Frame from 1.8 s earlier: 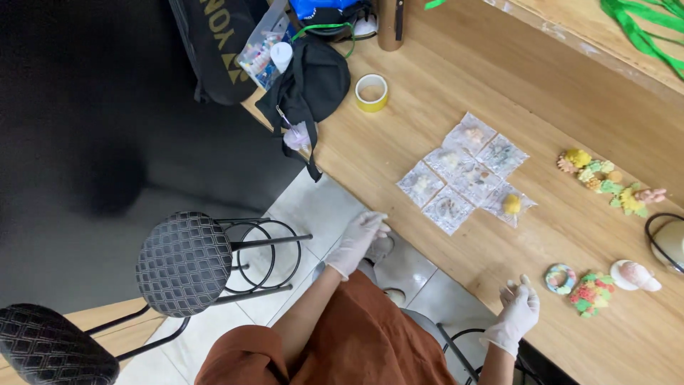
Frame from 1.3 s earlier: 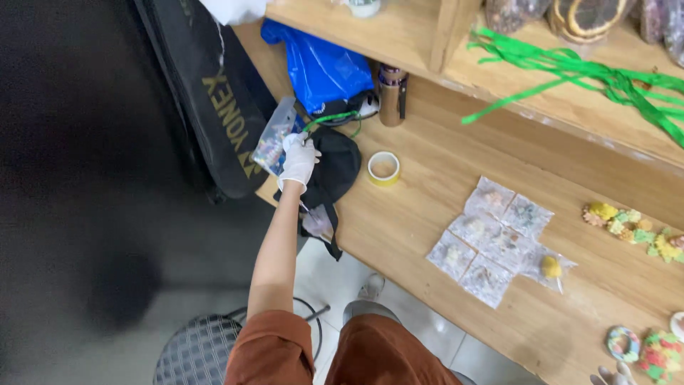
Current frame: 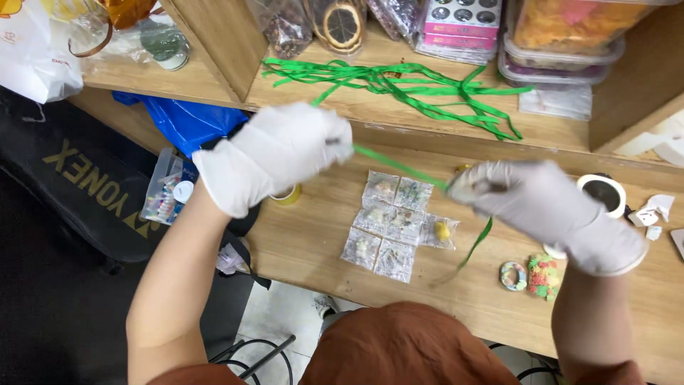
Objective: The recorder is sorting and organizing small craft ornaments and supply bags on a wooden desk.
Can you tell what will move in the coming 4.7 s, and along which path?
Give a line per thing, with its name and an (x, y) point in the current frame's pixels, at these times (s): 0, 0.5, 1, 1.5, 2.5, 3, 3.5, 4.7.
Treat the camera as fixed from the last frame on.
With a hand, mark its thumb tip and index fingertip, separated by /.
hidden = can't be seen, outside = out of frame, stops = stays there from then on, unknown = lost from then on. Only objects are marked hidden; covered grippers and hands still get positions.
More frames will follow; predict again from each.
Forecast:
single green ribbon: (401, 167) (392, 68) hidden hidden hidden hidden hidden hidden
bunch of green ribbons: (395, 86) (395, 86) (406, 74) (389, 73) (403, 95) stops
left hand: (343, 152)/(337, 153) (285, 54)/(280, 52) (329, 103)/(333, 94) (288, 93)/(288, 68) (396, 289)/(383, 253) (387, 234)/(369, 202) (463, 60)/outside (481, 37)/(512, 0)
right hand: (460, 202)/(454, 187) (494, 83)/(524, 75) (461, 127)/(456, 110) (473, 120)/(482, 98) (522, 291)/(519, 294) (526, 244)/(514, 234) (537, 214)/(525, 199) (490, 66)/(494, 72)

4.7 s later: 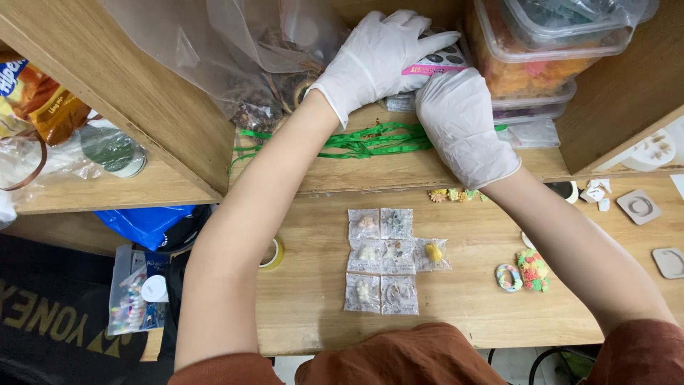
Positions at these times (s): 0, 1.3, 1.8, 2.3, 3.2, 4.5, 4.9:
large printed plastic bag: hidden hidden (492, 101) (410, 247) (374, 299) (394, 276) (418, 274)
small printed plastic bag: hidden hidden hidden hidden (287, 277) (268, 284) (268, 284)
left hand: (430, 69)/(451, 33) (424, 70)/(446, 36) (423, 91)/(434, 54) (381, 282)/(382, 244) (272, 283)/(276, 278) (389, 289)/(387, 280) (409, 289)/(407, 276)
right hand: (444, 95)/(449, 100) (436, 100)/(456, 96) (561, 104)/(574, 112) (456, 265)/(477, 259) (400, 303)/(407, 298) (413, 280)/(425, 264) (427, 267)/(430, 258)

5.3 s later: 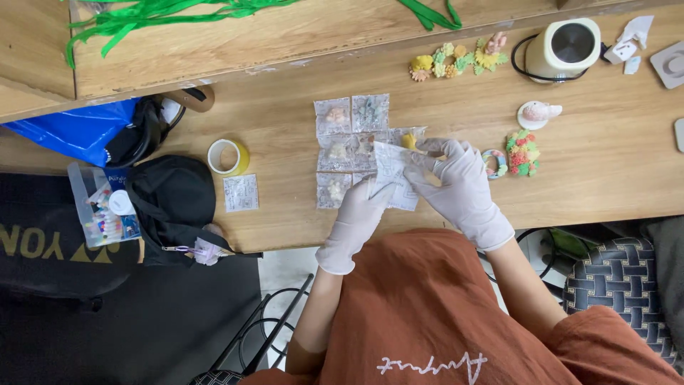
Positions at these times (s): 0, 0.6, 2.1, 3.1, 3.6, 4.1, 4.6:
large printed plastic bag: (398, 175) (408, 174) (373, 177) (369, 163) (373, 163) (384, 161) (409, 178)
left hand: (392, 186)/(397, 175) (386, 172)/(373, 148) (370, 186)/(361, 145) (387, 165)/(353, 138) (377, 172)/(354, 147) (379, 170)/(378, 153) (397, 181)/(406, 169)
right hand: (408, 174)/(409, 154) (447, 153)/(445, 150) (383, 179)/(390, 156) (396, 171)/(396, 143) (399, 191)/(382, 163) (396, 200)/(380, 175) (417, 208)/(411, 183)

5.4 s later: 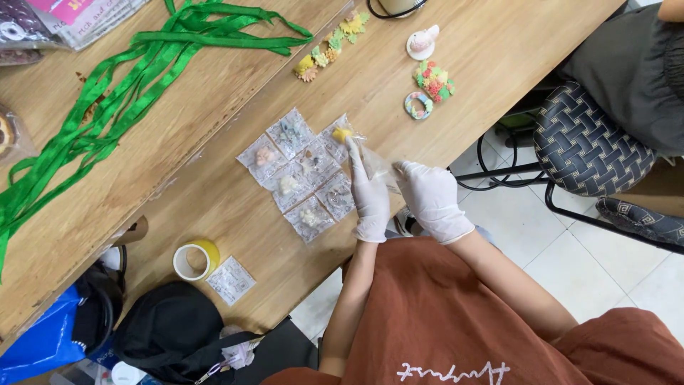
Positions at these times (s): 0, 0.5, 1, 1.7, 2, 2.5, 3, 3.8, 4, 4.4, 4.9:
large printed plastic bag: (376, 169) (376, 176) (376, 177) (367, 176) (373, 181) (372, 179) (362, 183) (374, 182) (373, 182) (355, 186) (345, 189)
pastel ring ornament: (418, 105) (418, 105) (418, 105) (418, 105) (418, 105) (418, 105) (418, 105) (418, 105) (418, 105) (418, 105) (430, 115)
left hand: (378, 163)/(347, 139) (370, 170)/(346, 144) (384, 178)/(341, 160) (363, 183)/(335, 162) (361, 185)/(349, 155) (368, 184)/(364, 163) (365, 180)/(351, 162) (348, 171)/(365, 171) (347, 174)/(362, 170) (330, 178)/(346, 172) (320, 186)/(339, 174)
right hand: (396, 175)/(397, 168) (390, 173)/(394, 171) (392, 167)/(396, 167) (387, 171)/(383, 167) (385, 170)/(385, 167) (379, 174)/(382, 165) (374, 175)/(370, 169) (379, 176)/(372, 164) (382, 176)/(371, 160) (396, 147)/(391, 123) (435, 118)/(414, 93)

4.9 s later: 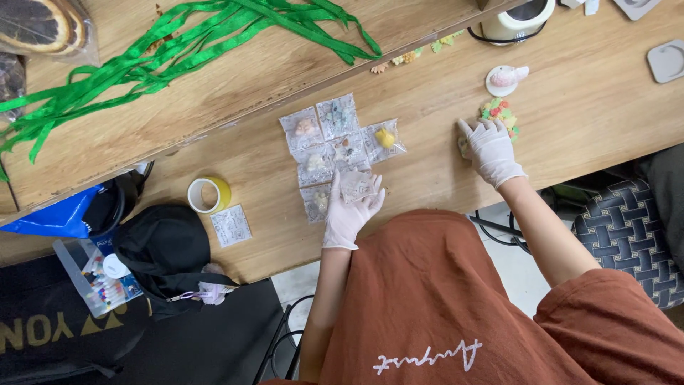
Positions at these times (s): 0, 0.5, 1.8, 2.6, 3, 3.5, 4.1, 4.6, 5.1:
large printed plastic bag: (357, 186) (352, 175) (362, 159) (385, 159) (390, 167) (399, 207) (422, 205) (419, 195) (413, 186)
pastel ring ornament: (467, 147) (474, 167) (357, 167) (379, 167) (387, 169) (408, 214) (452, 224) (448, 202) (421, 198)
left hand: (335, 174)/(357, 170) (325, 164)/(344, 155) (333, 139)/(347, 122) (366, 158)/(390, 127) (380, 167)/(395, 164) (375, 195)/(393, 188) (408, 195)/(410, 180) (386, 179)/(375, 152) (377, 169)/(383, 160)
right hand: (471, 151)/(460, 119) (469, 177)/(481, 163) (391, 178)/(377, 172) (388, 181)/(399, 180) (395, 192)/(435, 160) (414, 229)/(402, 197) (443, 188)/(442, 184) (438, 156)/(430, 146) (443, 156)/(436, 152)

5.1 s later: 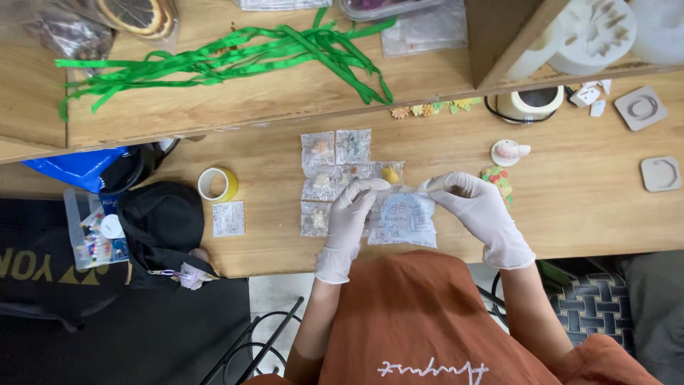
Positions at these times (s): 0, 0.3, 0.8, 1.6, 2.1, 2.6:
large printed plastic bag: (402, 215) (403, 216) (394, 229) (382, 225) (383, 237) (384, 224)
pastel ring ornament: (403, 215) (406, 216) (394, 232) (384, 231) (385, 242) (385, 229)
left hand: (374, 193)/(380, 186) (374, 195)/(384, 188) (374, 212)/(372, 203) (365, 216)/(357, 193) (365, 221)/(364, 215) (359, 209)/(360, 208)
right hand: (433, 194)/(429, 190) (429, 195)/(425, 174) (431, 209)/(423, 209) (402, 217)/(405, 213) (403, 218)/(408, 227) (400, 215)/(413, 214)

